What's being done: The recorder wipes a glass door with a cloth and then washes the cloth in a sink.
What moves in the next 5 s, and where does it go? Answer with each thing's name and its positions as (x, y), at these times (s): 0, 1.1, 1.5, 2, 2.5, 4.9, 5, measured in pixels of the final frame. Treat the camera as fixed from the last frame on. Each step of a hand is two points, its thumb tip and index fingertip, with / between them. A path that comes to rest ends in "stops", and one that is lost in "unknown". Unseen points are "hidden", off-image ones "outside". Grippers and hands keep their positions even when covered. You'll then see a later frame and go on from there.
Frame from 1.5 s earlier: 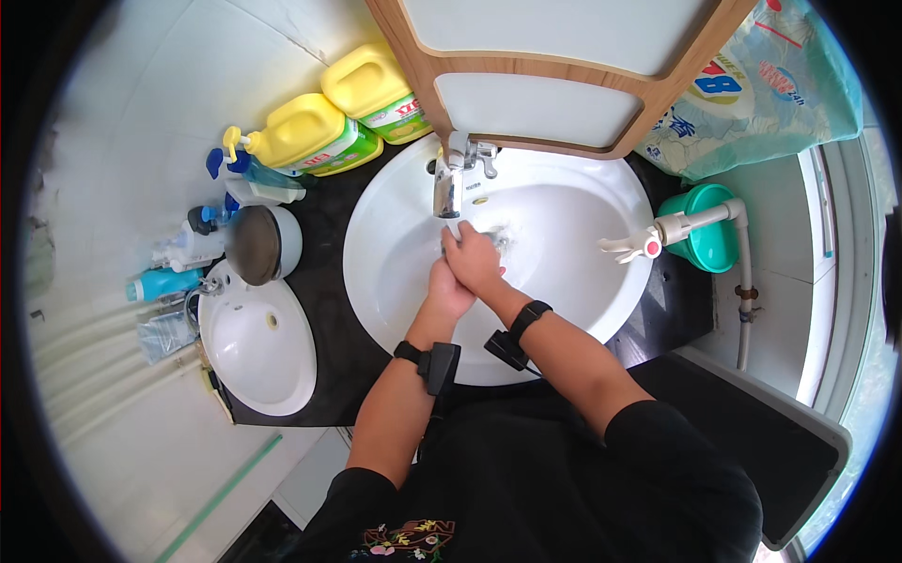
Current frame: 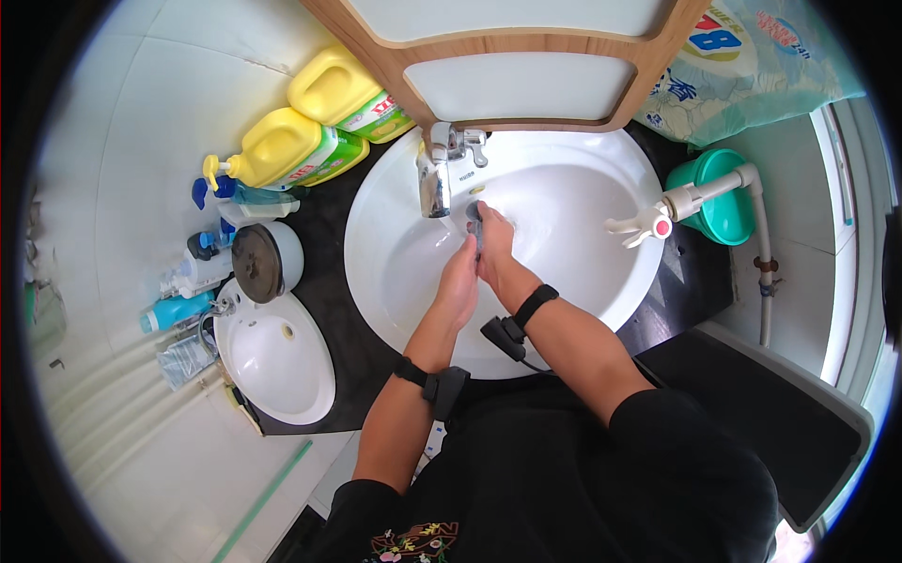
small grey cloth: (476, 225) (465, 239) (457, 236) (448, 232) (456, 243) (449, 238) (453, 253)
left hand: (466, 235)/(483, 228) (450, 220)/(477, 224) (454, 225)/(483, 225) (457, 228)/(473, 234) (463, 243)/(461, 249) (458, 227)/(462, 226) (451, 228)/(465, 224)
right hand: (479, 209)/(471, 207) (451, 236)/(457, 241) (456, 222)/(458, 215) (455, 216)/(451, 215) (459, 222)/(450, 222) (473, 215)/(464, 214) (462, 216)/(456, 214)

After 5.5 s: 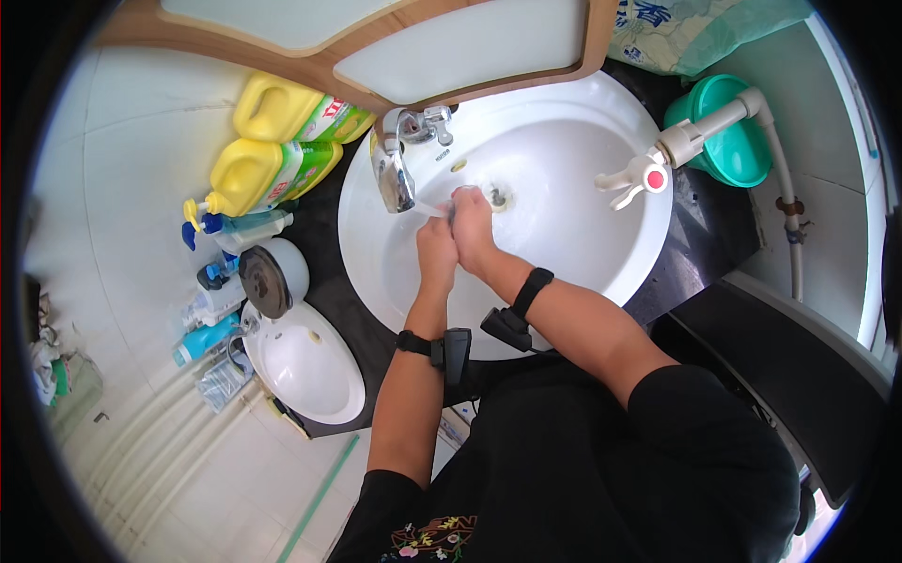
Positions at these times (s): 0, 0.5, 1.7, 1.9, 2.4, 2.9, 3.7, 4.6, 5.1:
small grey cloth: (451, 214) (455, 223) (480, 197) (486, 198) (423, 233) (447, 206) (432, 216) (447, 220) (451, 223)
left hand: (442, 213)/(453, 219) (425, 203)/(467, 207) (438, 189)/(455, 183) (435, 206)/(455, 200) (455, 201)/(486, 194) (433, 202)/(473, 193) (411, 248)/(438, 240) (443, 197)/(447, 194) (424, 200)/(452, 203)
right hand: (457, 198)/(451, 192) (447, 222)/(454, 209) (508, 203)/(505, 198) (526, 173)/(526, 185) (423, 238)/(422, 222) (429, 209)/(440, 208) (420, 208)/(413, 202) (510, 168)/(501, 175) (445, 226)/(448, 198)

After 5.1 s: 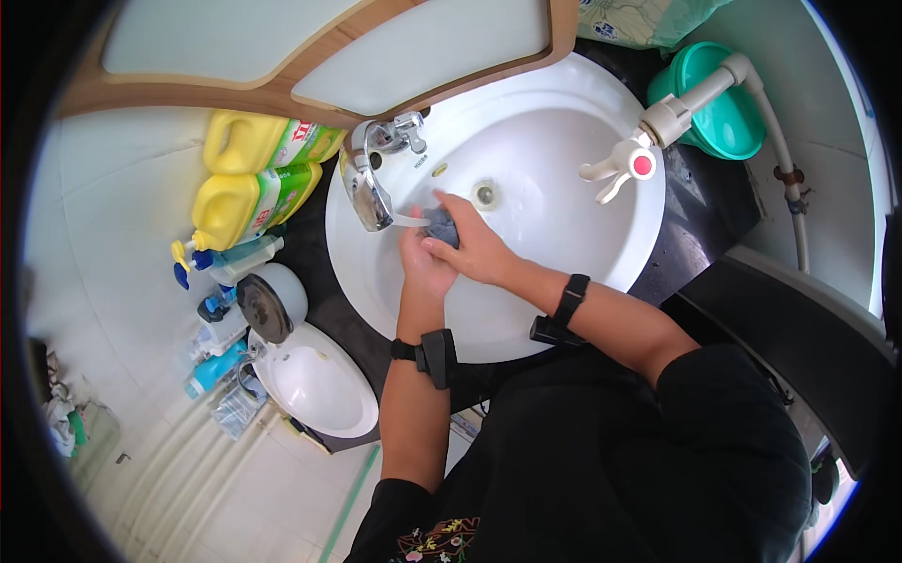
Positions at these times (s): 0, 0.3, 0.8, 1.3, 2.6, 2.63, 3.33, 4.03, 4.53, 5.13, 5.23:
small grey cloth: (441, 228) (426, 223) (422, 210) (501, 185) (428, 237) (427, 237) (418, 217) (427, 224) (434, 229) (451, 223) (437, 237)
left hand: (412, 207)/(440, 207) (393, 239)/(432, 217) (407, 253)/(444, 237) (437, 200)/(448, 196) (427, 211)/(428, 192) (424, 212)/(428, 195) (395, 251)/(433, 227) (421, 222)/(461, 208) (430, 206)/(424, 196) (395, 229)/(447, 207) (384, 249)/(430, 219)
right hand: (435, 233)/(435, 202) (419, 232)/(407, 208) (405, 217)/(410, 216) (508, 152)/(493, 168) (509, 171)/(495, 177) (508, 171)/(495, 177) (415, 231)/(400, 207) (419, 239)/(431, 227) (507, 158)/(501, 155) (434, 229)/(437, 209) (422, 228)/(419, 209)

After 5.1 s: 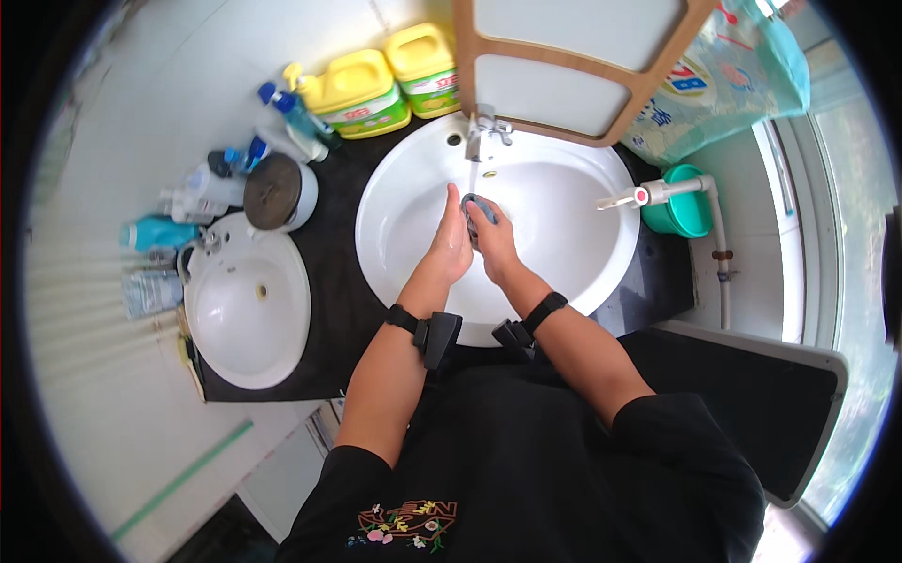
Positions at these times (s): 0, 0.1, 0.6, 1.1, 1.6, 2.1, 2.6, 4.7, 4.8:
small grey cloth: (478, 214) (463, 218) (485, 198) (486, 206) (458, 220) (480, 247) (514, 219) outside outside
left hand: (443, 191)/(480, 203) (430, 197)/(460, 206) (444, 203)/(477, 207) (480, 180)/(493, 184) (463, 195)/(468, 192) (453, 213)/(474, 228) (391, 223)/(415, 209) unknown
right hand: (468, 209)/(470, 202) (460, 204)/(461, 192) (484, 169)/(476, 180) (516, 158)/(522, 133) (515, 130)/(521, 124) (509, 228)/(502, 223) (499, 207)/(493, 191) outside outside

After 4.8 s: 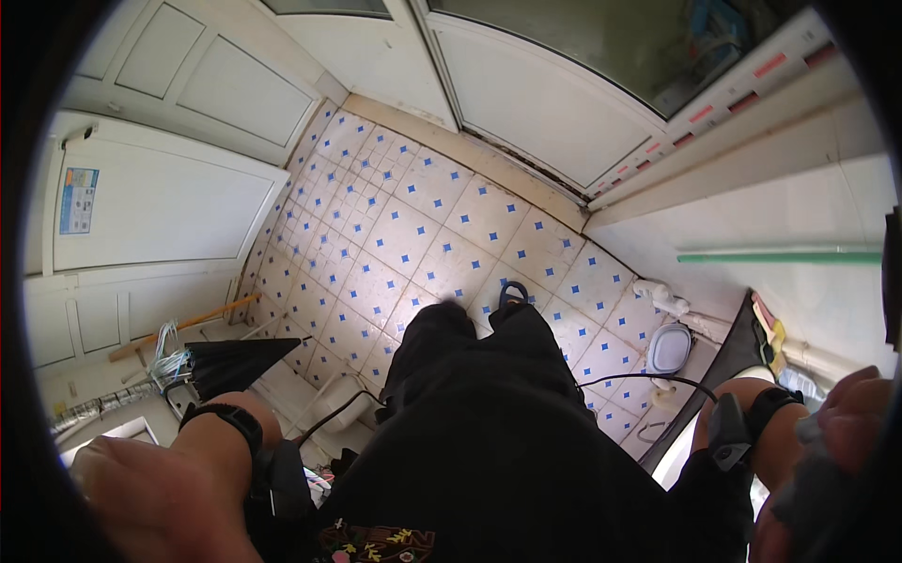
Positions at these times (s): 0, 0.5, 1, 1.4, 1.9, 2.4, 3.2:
small grey cloth: (815, 472) (498, 189) (435, 154) (338, 99) (343, 56) (314, 30) (296, 40)
right hand: (775, 521)/(832, 461) (641, 293)/(644, 295) (426, 143)/(433, 146) (341, 84)/(347, 87) (350, 63)/(355, 61) (323, 30)/(335, 24) (319, 17)/(328, 14)

